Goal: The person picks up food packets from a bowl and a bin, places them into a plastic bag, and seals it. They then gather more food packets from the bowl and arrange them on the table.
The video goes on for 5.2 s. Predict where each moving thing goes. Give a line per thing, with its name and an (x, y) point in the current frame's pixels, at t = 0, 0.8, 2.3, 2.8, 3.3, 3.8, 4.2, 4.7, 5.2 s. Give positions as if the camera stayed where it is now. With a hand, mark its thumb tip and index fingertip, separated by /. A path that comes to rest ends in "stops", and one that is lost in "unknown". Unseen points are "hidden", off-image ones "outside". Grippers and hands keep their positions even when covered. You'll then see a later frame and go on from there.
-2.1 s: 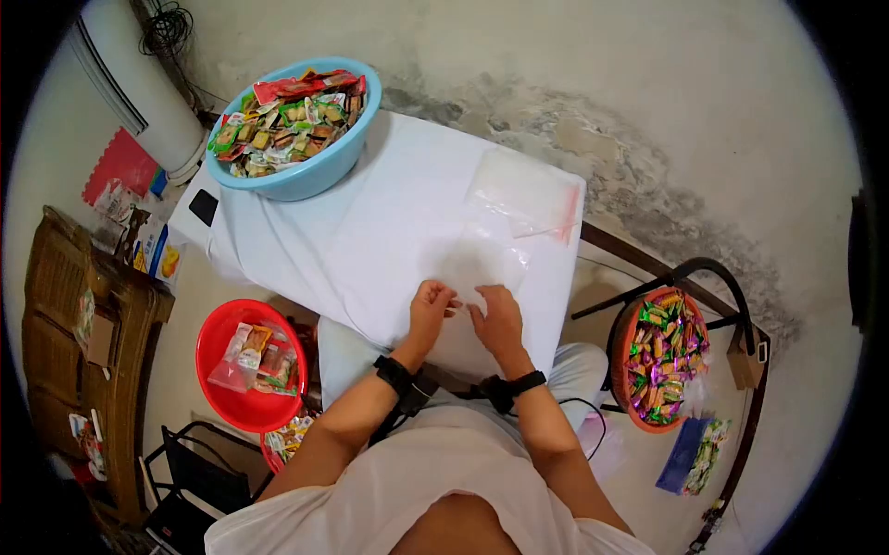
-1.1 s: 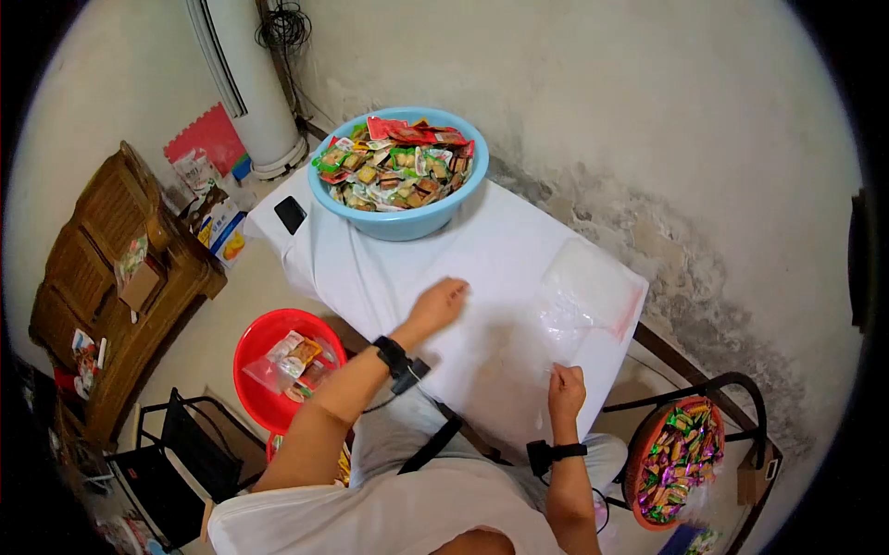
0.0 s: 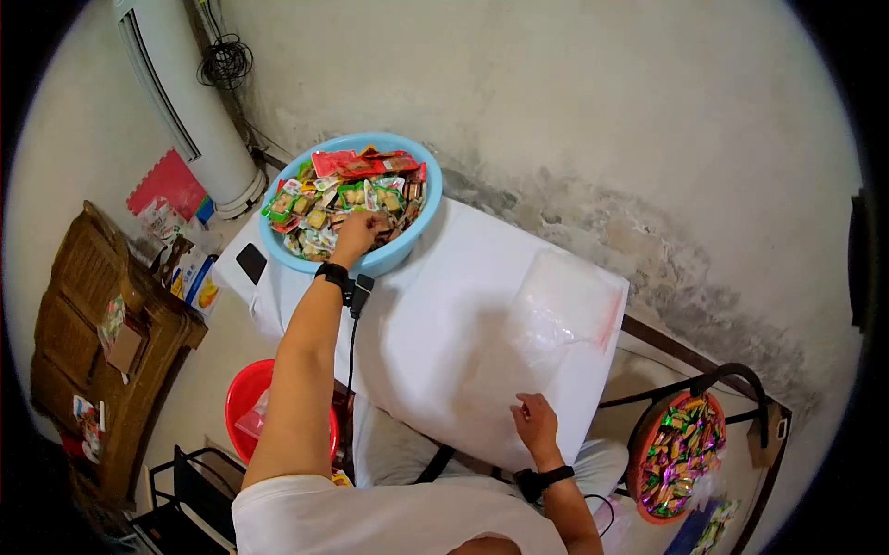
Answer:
clear zip plastic bag: (503, 372) (504, 376) (486, 360) (494, 363) (494, 362) (495, 360) (491, 370) (492, 377) (490, 382)
brown striped snack packet: (378, 225) (478, 407) (498, 349) (501, 345) (501, 345) (504, 348) (512, 356) (513, 369) (519, 373)
green and white snack packet: hidden hidden hidden (348, 197) (346, 192) (300, 213) (446, 427) (477, 400) (493, 380)
left hand: (381, 226)/(384, 218) (473, 417)/(481, 402) (485, 408)/(495, 389) (353, 203)/(348, 202) (345, 201)/(346, 193) (295, 226)/(290, 209) (433, 419)/(438, 395) (476, 400)/(481, 382) (494, 385)/(498, 368)
right hand: (516, 404)/(519, 396) (504, 394)/(505, 387) (505, 391)/(502, 381) (506, 399)/(504, 389) (506, 399)/(503, 390) (508, 393)/(506, 385) (502, 399)/(501, 389) (488, 414)/(486, 400) (485, 418)/(482, 405)

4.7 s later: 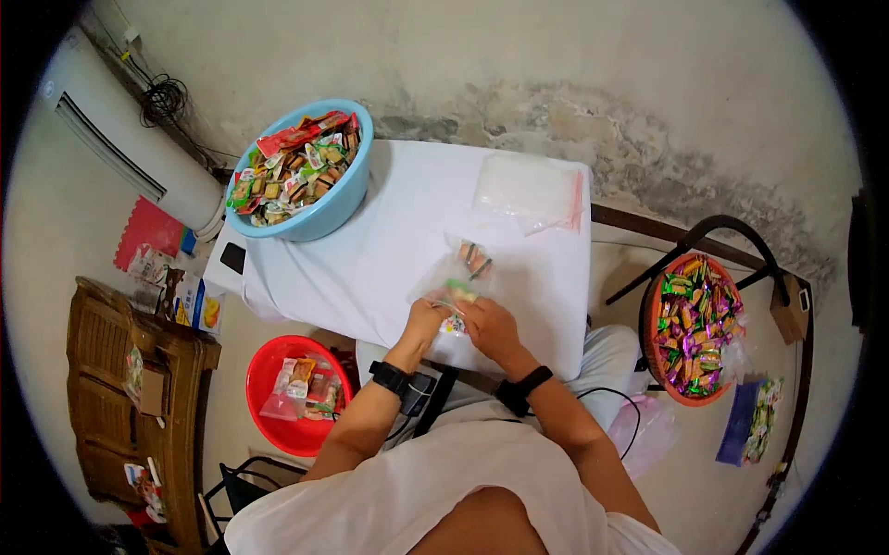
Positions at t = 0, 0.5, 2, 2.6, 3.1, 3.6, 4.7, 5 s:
clear zip plastic bag: (456, 273) (458, 280) (476, 272) (472, 277) (472, 282) (469, 285) (467, 278) (471, 271)
brown striped snack packet: (474, 259) (483, 263) (490, 257) (495, 259) (501, 266) (504, 272) (492, 265) (490, 263)
green and white snack packet: (456, 305) (465, 281) (471, 267) (477, 269) (483, 277) (489, 276) hidden hidden
green-edged clear snack packet: hidden hidden (308, 151) (357, 253) (432, 325) (463, 287) (465, 263) (463, 258)
left hand: (454, 306)/(455, 288) (466, 285)/(468, 269) (308, 153)/(322, 153) (336, 257)/(328, 246) (410, 340)/(414, 334) (448, 310)/(454, 305) (321, 217)/(328, 213) (252, 203)/(250, 199)
right hand: (465, 312)/(457, 297) (463, 317)/(457, 304) (491, 290)/(485, 281) (472, 304)/(472, 292) (473, 310)/(471, 295) (462, 317)/(462, 304) (481, 302)/(479, 291) (484, 295)/(481, 286)

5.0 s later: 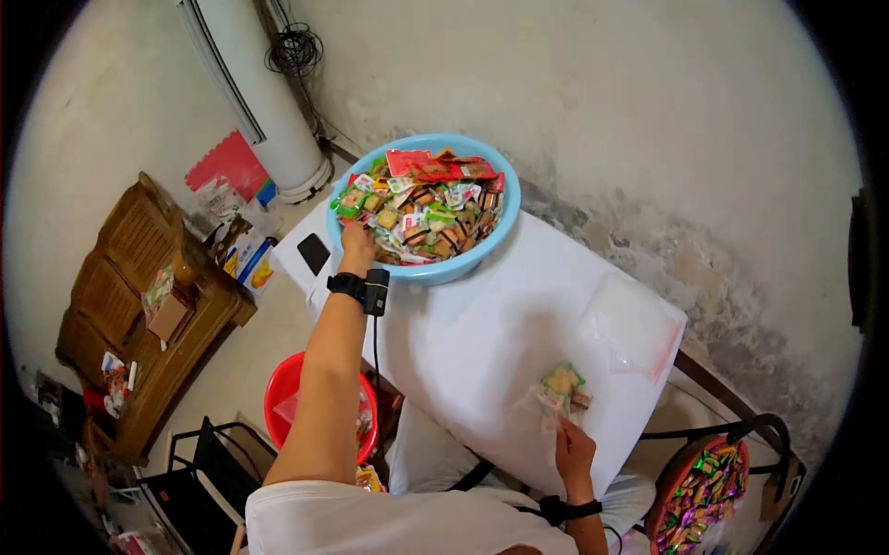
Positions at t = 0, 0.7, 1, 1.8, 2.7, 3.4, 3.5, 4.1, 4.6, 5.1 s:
clear zip plastic bag: (558, 400) (559, 396) (561, 397) (561, 402) (553, 415) (559, 419) (561, 417) (559, 414) (559, 408) (558, 401)
brown striped snack packet: (579, 400) (580, 396) (582, 397) (583, 401) (590, 412) (592, 416) (594, 414) (590, 408) hidden hidden
green-edged clear snack packet: (557, 384) (558, 382) (560, 382) (561, 385) (567, 395) (571, 400) (572, 399) (567, 389) (558, 385) (557, 382)
red snack packet: (442, 169) (442, 169) (445, 169) (399, 218) (369, 268) (532, 431) (542, 421) (557, 414) (575, 414) (575, 409)
red snack packet: hidden hidden hidden (411, 224) (371, 246) stops
left hand: (360, 218)/(360, 212) (430, 206)/(431, 195) (435, 197)/(438, 185) (383, 233)/(385, 225) (355, 277)/(352, 272) (515, 429)/(520, 424) (522, 425)/(527, 420) (528, 415)/(538, 411) (556, 415)/(560, 408) (460, 272)/(462, 261)
right hand: (559, 427)/(561, 417) (556, 425)/(556, 414) (560, 427)/(560, 416) (549, 426)/(550, 417) (541, 441)/(544, 430) (535, 439)/(540, 425) (536, 438)/(540, 424) (528, 443)/(531, 430) (541, 438)/(541, 428) (557, 435)/(555, 428)

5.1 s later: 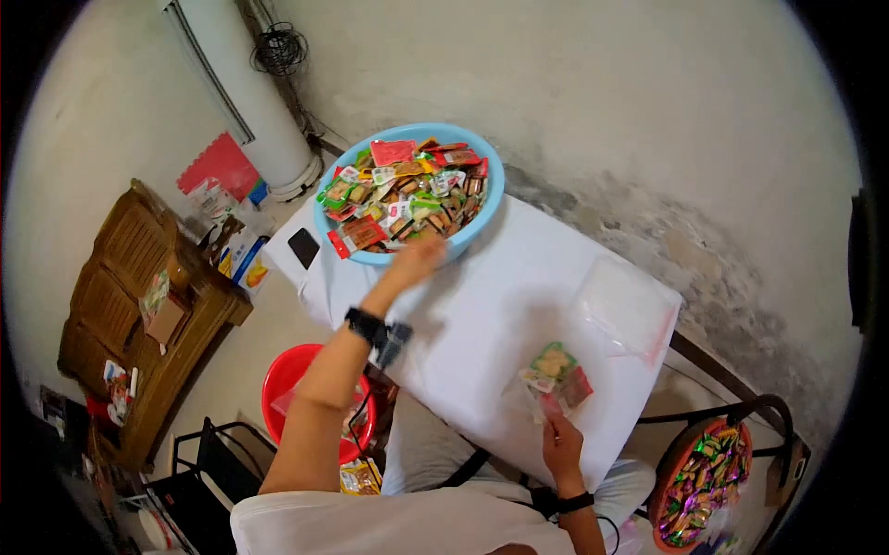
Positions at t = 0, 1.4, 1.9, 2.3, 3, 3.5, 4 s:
red snack packet: (567, 391) (577, 399) (584, 397) stops
lime green snack packet: (422, 207) (489, 444) (537, 415) (556, 393) stops
lime green snack packet: hidden hidden hidden hidden hidden (408, 192) (390, 178)
left hand: (444, 256)/(446, 245) (474, 428)/(481, 425) (514, 417)/(525, 408) (534, 390)/(539, 373) (481, 369)/(494, 360) (407, 193)/(409, 203) (377, 185)/(384, 179)
right hand: (550, 419)/(548, 412) (540, 416)/(543, 406) (531, 424)/(533, 415) (528, 427)/(530, 419) (548, 422)/(548, 415) (547, 415)/(546, 409) (543, 416)/(543, 412)

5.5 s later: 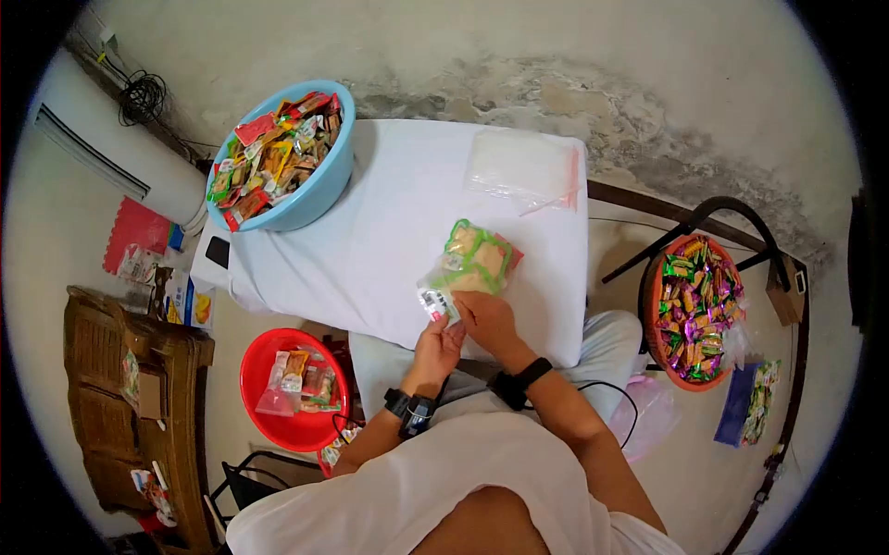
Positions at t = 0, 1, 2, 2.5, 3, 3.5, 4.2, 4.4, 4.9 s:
clear zip plastic bag: (472, 266) (474, 268) (476, 267) (466, 298) (459, 294) (444, 302) stops
lime green snack packet: (456, 286) (464, 256) hidden hidden hidden hidden hidden hidden hidden
left hand: (441, 312)/(445, 306) (461, 283)/(464, 275) (416, 256)/(419, 253) (416, 277)/(421, 272) (414, 289)/(415, 277) (412, 292)/(415, 284) (420, 289)/(424, 282) (417, 289)/(421, 283) (426, 289)/(428, 284)
right hand: (459, 301)/(458, 293) (471, 308)/(468, 297) (521, 223)/(512, 224) (502, 262)/(496, 253) (501, 251)/(504, 252) (446, 285)/(438, 260) (438, 283)/(440, 279) (437, 285)/(440, 280) (444, 281)/(446, 279)

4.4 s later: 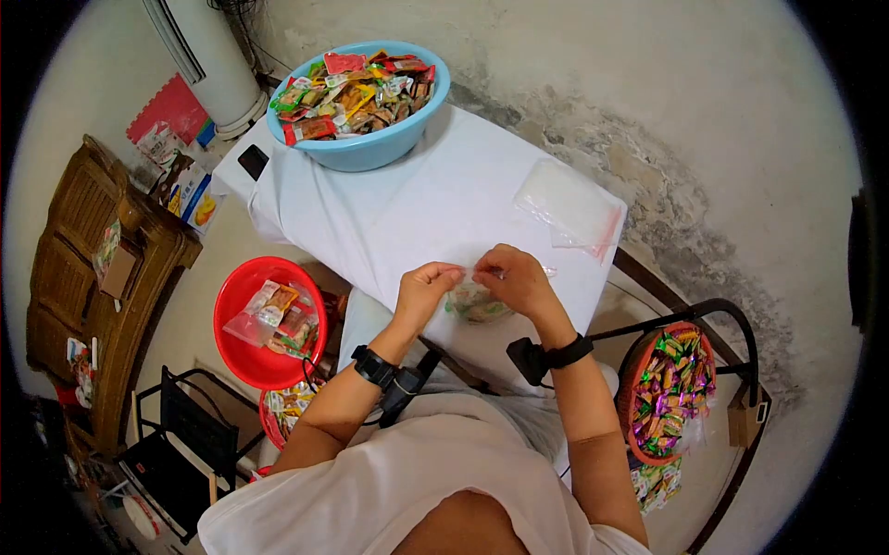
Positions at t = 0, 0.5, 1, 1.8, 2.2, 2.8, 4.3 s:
clear zip plastic bag: (479, 293) (482, 294) (483, 295) (498, 298) (500, 300) (496, 298) (273, 314)
left hand: (456, 270)/(461, 267) (466, 273)/(467, 270) (468, 271)/(468, 270) (485, 276)/(484, 270) (489, 275)/(485, 274) (477, 285)/(474, 285) (261, 315)/(259, 316)
right hand: (479, 273)/(483, 270) (488, 272)/(489, 271) (492, 272)/(495, 271) (528, 275)/(531, 272) (535, 275)/(536, 273) (526, 279)/(530, 278) (494, 325)/(496, 323)

